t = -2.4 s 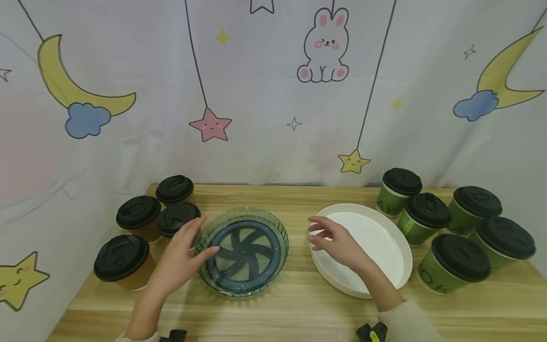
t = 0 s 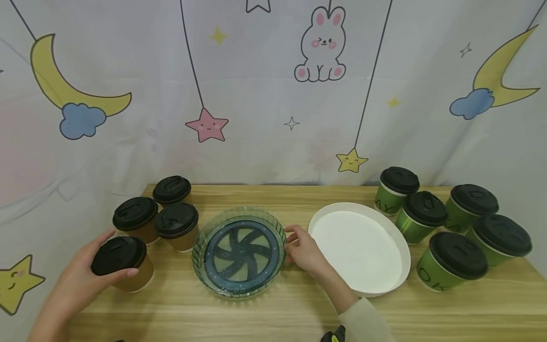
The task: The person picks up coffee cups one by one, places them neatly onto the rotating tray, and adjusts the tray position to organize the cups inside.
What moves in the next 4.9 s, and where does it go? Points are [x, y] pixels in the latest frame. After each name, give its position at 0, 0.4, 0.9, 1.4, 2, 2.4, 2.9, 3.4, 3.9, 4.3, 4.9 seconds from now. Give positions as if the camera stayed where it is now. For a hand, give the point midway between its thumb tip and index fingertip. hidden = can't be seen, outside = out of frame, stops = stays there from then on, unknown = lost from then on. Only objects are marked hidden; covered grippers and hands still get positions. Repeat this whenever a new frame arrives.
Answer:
brown coffee cup with black lid: [124, 263] [125, 264] [124, 264] [135, 260] [150, 255] [176, 243] [202, 236] [206, 241] stops

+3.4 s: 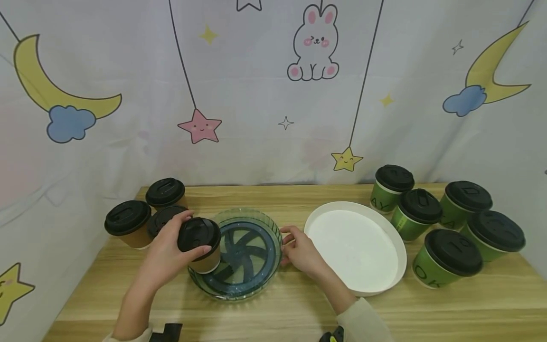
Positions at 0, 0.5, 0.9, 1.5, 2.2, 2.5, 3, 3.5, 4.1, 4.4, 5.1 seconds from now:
brown coffee cup with black lid: [200, 244] [200, 246] [199, 247] [199, 243] [199, 240] [199, 239] [202, 233] [205, 229] [208, 225] [212, 222] [216, 218]
left hand: [199, 226] [199, 229] [182, 228] [159, 231] [149, 232] [151, 231] [156, 225] [159, 218] [163, 214] [165, 215] [168, 212]

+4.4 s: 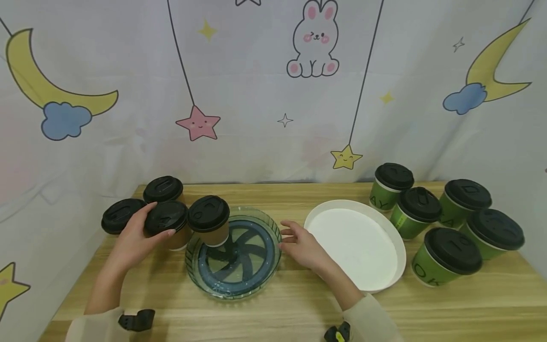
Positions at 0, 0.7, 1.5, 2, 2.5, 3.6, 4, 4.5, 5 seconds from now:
brown coffee cup with black lid: [169, 225] [171, 225] [171, 228] [168, 228] [165, 226] [183, 236] [187, 238] [193, 243] [195, 246]
left hand: [163, 213] [166, 211] [167, 212] [163, 211] [160, 210] [179, 220] [183, 224] [188, 228] [190, 233]

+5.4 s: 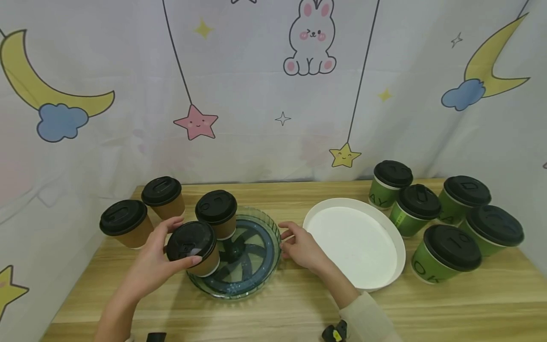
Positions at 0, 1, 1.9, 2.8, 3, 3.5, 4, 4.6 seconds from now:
brown coffee cup with black lid: [217, 215] [217, 215] [217, 215] [223, 211] [224, 212] [229, 210] [234, 211] [237, 211]
brown coffee cup with black lid: [194, 248] [195, 249] [196, 250] [195, 244] [195, 244] [196, 239] [198, 235] [199, 231]
left hand: [190, 235] [191, 235] [171, 230] [150, 229] [147, 230] [145, 232] [145, 232] [132, 228]

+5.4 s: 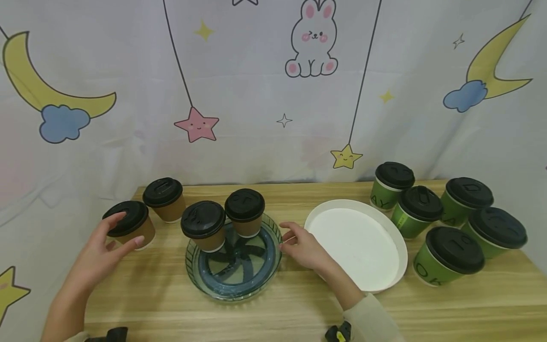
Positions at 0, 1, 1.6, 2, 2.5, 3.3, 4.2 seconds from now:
brown coffee cup with black lid: [245, 213] [250, 215] [255, 217] [256, 217] [258, 219] stops
brown coffee cup with black lid: [204, 226] [208, 222] [213, 218] [214, 218] [217, 216] stops
left hand: [132, 222] [125, 214] [118, 211] [117, 210] [119, 212] [120, 213] [123, 216]

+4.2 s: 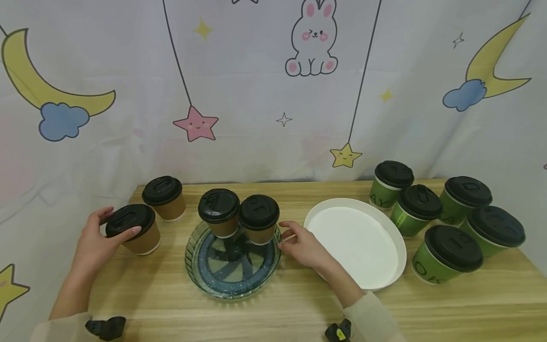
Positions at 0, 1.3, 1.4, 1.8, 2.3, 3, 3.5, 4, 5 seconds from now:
brown coffee cup with black lid: [134, 229] [149, 228] [151, 228] [157, 230] [169, 234] [183, 240] [190, 242] [195, 245] [196, 246]
left hand: [123, 214] [137, 212] [139, 212] [145, 214] [158, 218] [173, 225] [180, 228] [187, 231] unknown

